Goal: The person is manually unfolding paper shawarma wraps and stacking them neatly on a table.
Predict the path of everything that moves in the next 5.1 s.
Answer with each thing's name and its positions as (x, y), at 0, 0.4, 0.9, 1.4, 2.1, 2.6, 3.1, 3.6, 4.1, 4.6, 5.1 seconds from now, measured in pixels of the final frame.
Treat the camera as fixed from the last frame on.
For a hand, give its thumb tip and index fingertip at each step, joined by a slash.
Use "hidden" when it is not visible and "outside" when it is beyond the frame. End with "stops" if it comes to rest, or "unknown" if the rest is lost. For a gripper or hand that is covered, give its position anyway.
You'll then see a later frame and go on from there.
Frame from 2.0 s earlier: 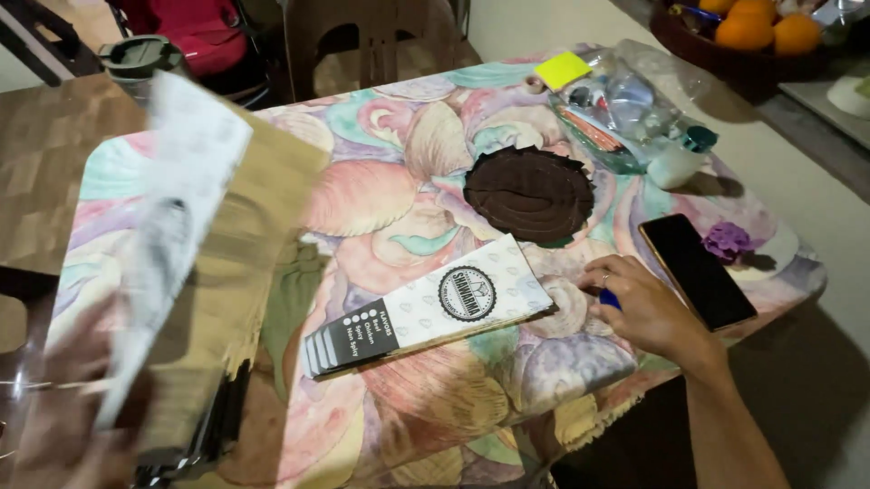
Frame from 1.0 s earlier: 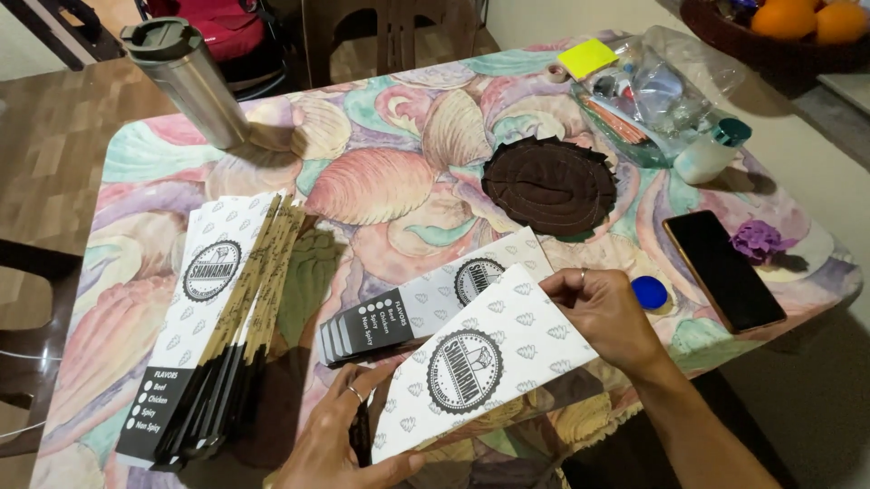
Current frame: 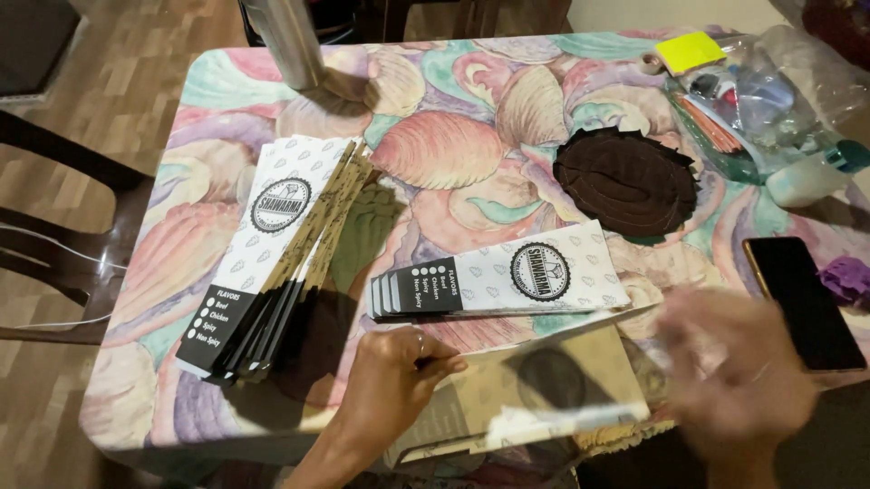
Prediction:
bunch of folded shawarma wrappers: (523, 387) (515, 405) (519, 407) (527, 409) (701, 459) (626, 416) (573, 362) (545, 366) (531, 370) (628, 415) (544, 396)
printed paper shawarma wrapper: hidden hidden hidden hidden (541, 275) (507, 273) (506, 273) (506, 273) (506, 273) hidden hidden
printed paper shawarma wrapper: hidden hidden hidden hidden hidden hidden hidden hidden (518, 333) (509, 259) (504, 271)
left hand: (467, 364)/(454, 359) (494, 380)/(484, 368) (510, 372)/(492, 374) (523, 370)/(503, 380) (469, 236)/(479, 231) (493, 323)/(479, 305) (514, 396)/(503, 363) (483, 358)/(482, 374) (484, 333)/(487, 335) (451, 245)/(455, 256) (525, 362)/(494, 375)
right hand: (664, 319)/(669, 311) (515, 383)/(525, 365) (531, 386)/(521, 353) (531, 378)/(535, 365) outside/(636, 457) (610, 458)/(611, 442) (511, 398)/(519, 393) (549, 381)/(540, 371) (551, 381)/(558, 383) outside/(588, 456) (569, 383)/(566, 383)

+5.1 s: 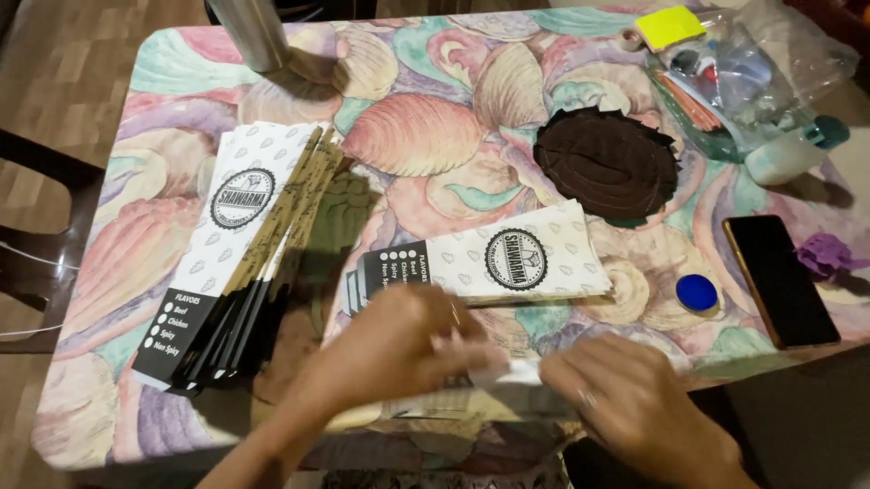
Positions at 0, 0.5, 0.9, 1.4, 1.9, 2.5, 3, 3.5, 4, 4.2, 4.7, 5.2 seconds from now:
bunch of folded shawarma wrappers: (523, 387) (500, 381) (503, 376) (579, 433) (539, 391) (505, 378) (505, 378) (519, 376) (516, 385) (519, 399) (516, 398) (526, 405)
printed paper shawarma wrapper: hidden hidden (503, 300) (488, 251) (485, 258) (484, 264) (484, 264) (484, 264) (484, 264) (484, 264) (484, 264) hidden
left hand: (503, 354)/(472, 367) (485, 360)/(466, 361) (443, 285)/(450, 299) (439, 252)/(445, 258) (471, 296)/(469, 285) (455, 288)/(473, 243) (443, 295)/(439, 238) (512, 344)/(480, 310) (485, 335)/(476, 343) (493, 347)/(485, 346) (506, 365)/(483, 361) (459, 200)/(444, 211)
right hand: (548, 374)/(545, 373) (518, 353)/(506, 338) (526, 380)/(536, 384) (555, 463)/(569, 458) (557, 390)/(555, 386) (492, 321)/(493, 315) (569, 339)/(525, 301) (570, 335)/(560, 326) (538, 341)/(529, 300) (533, 360)/(524, 334) (522, 357)/(523, 324) (542, 451)/(555, 448)

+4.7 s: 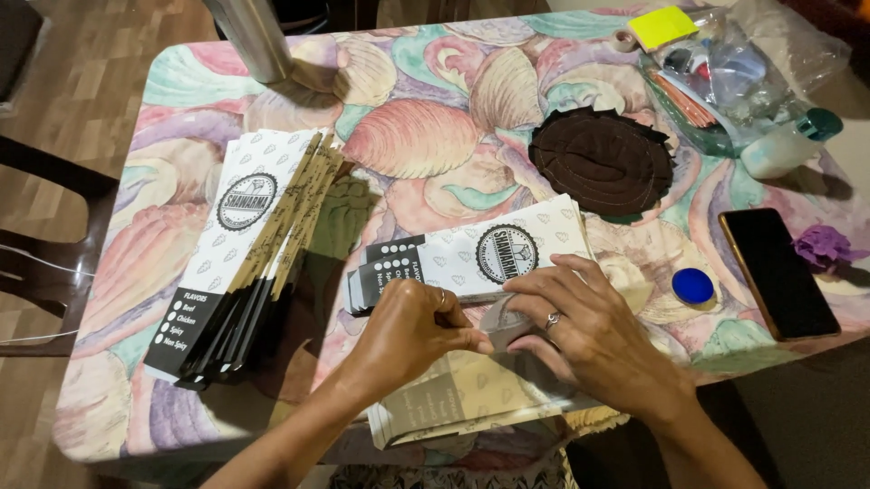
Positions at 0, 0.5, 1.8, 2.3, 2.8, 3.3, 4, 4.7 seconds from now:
bunch of folded shawarma wrappers: (503, 378) (511, 383) (552, 344) (525, 336) (536, 342) stops
printed paper shawarma wrapper: hidden (490, 249) (467, 247) stops
left hand: (493, 346)/(471, 343) (446, 191)/(433, 202) (456, 271)/(458, 267) (454, 282)/(462, 275) (407, 284)/(416, 287) (402, 281)/(417, 283) (405, 281)/(409, 270) (403, 278)/(407, 278)
right hand: (508, 338)/(508, 306) (523, 422)/(536, 420) (567, 368)/(563, 363) (533, 311)/(529, 290) (527, 287)/(525, 287) (518, 283)/(514, 281) (535, 293)/(522, 273) (530, 284)/(524, 283)

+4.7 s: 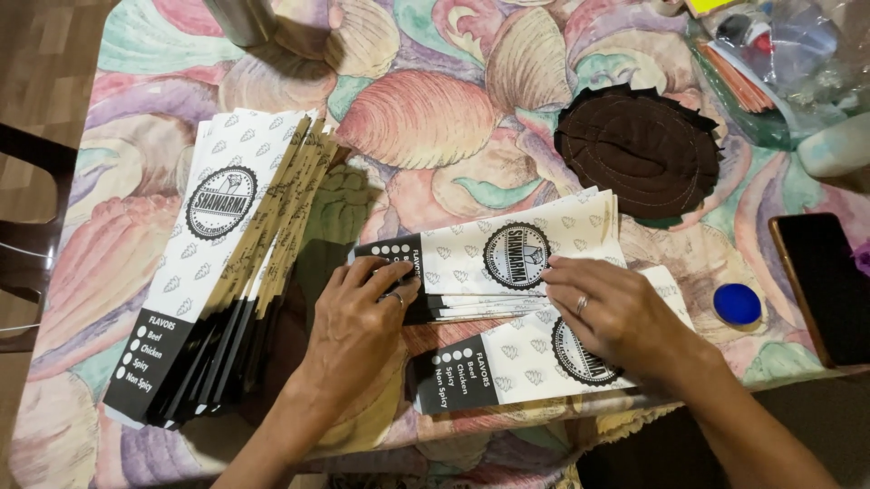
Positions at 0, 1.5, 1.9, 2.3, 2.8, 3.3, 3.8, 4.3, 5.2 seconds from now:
bunch of folded shawarma wrappers: (551, 353) (551, 353) (551, 353) (551, 353) (553, 357) (557, 386) (633, 434) (691, 455) (563, 397)
flat stack of shawarma wrappers: (489, 272) (494, 280) (506, 280) (508, 292) (503, 304) stops
printed paper shawarma wrapper: (487, 258) (490, 258) (496, 259) (497, 270) (491, 276) (491, 276) hidden hidden hidden
printed paper shawarma wrapper: hidden hidden hidden hidden hidden hidden (561, 318) (497, 254) (501, 279)
left hand: (408, 292)/(413, 292) (456, 326)/(358, 234) (461, 339)/(442, 215) (462, 345)/(475, 259) (519, 391)/(507, 399) (528, 384)/(527, 376) (478, 275)/(492, 286) (461, 273)/(468, 272) (518, 384)/(512, 393)
right hand: (553, 301)/(546, 299) (568, 305)/(570, 196) (566, 328)/(521, 209) (572, 342)/(560, 260) (608, 423)/(598, 403) (594, 433)/(592, 396) outside outside (606, 432)/(611, 420)

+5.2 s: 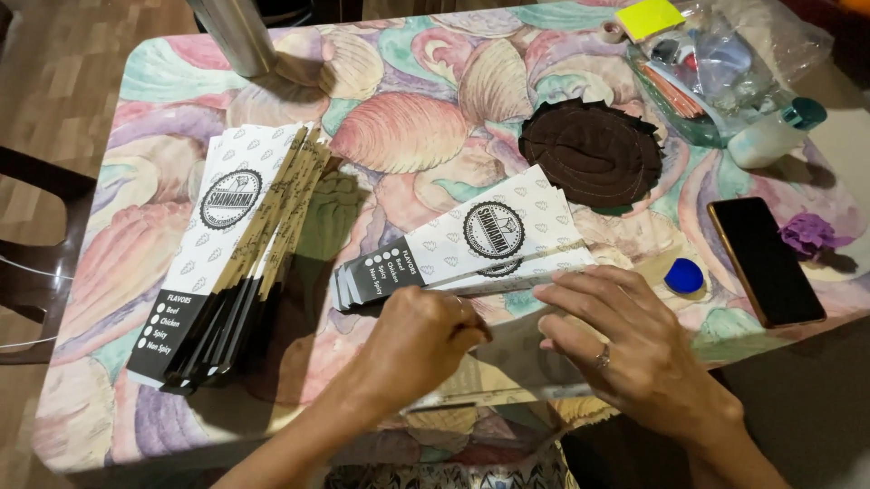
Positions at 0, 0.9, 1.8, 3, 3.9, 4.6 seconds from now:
bunch of folded shawarma wrappers: (530, 353) (559, 369) (566, 373) (516, 361) (568, 400) (560, 368)
printed paper shawarma wrapper: hidden (493, 242) (457, 231) (456, 237) hidden hidden
printed paper shawarma wrapper: hidden hidden hidden hidden (484, 214) (464, 230)
left hand: (483, 328)/(478, 337) (429, 193)/(415, 190) (441, 275)/(434, 262) (495, 355)/(481, 348) (426, 195)/(416, 191) (451, 286)/(442, 263)
right hand: (546, 341)/(547, 327) (603, 398)/(599, 378) (596, 396)/(597, 385) (528, 348)/(524, 318) (581, 442)/(585, 418) (577, 390)/(566, 387)

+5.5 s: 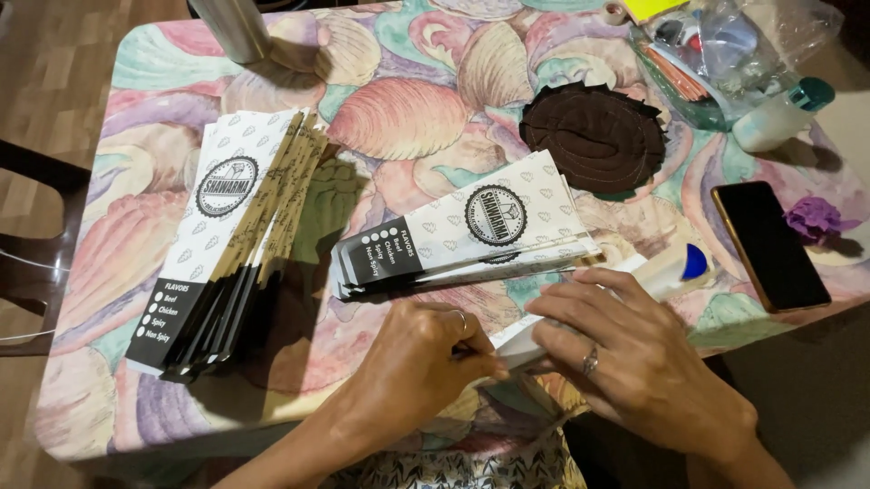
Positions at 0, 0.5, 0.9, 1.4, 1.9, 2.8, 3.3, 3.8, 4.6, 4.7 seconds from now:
bunch of folded shawarma wrappers: (530, 346) (591, 395) (602, 417) (531, 369) (535, 368) (568, 394) (594, 409) (575, 401) (516, 377) (515, 372)
printed paper shawarma wrapper: hidden (494, 212) (470, 224) (466, 237) (466, 237) hidden hidden hidden hidden hidden
printed paper shawarma wrapper: hidden hidden hidden hidden hidden (494, 272) (468, 209) (467, 233) (459, 233) (459, 233)
left hand: (511, 374)/(491, 362) (419, 183)/(411, 188) (442, 247)/(444, 238) (474, 352)/(466, 385) (503, 364)/(486, 365) (430, 213)/(422, 218) (388, 185)/(388, 193) (460, 265)/(434, 260) (498, 371)/(478, 370) (493, 371)/(480, 364)
right hand: (547, 356)/(536, 334) (587, 473)/(581, 429) (586, 449)/(607, 453) (546, 367)/(554, 366) (550, 376)/(544, 353) (603, 441)/(596, 420) (592, 475)/(602, 444) (590, 478)/(586, 416) (533, 371)/(530, 345) (529, 378)/(526, 349)

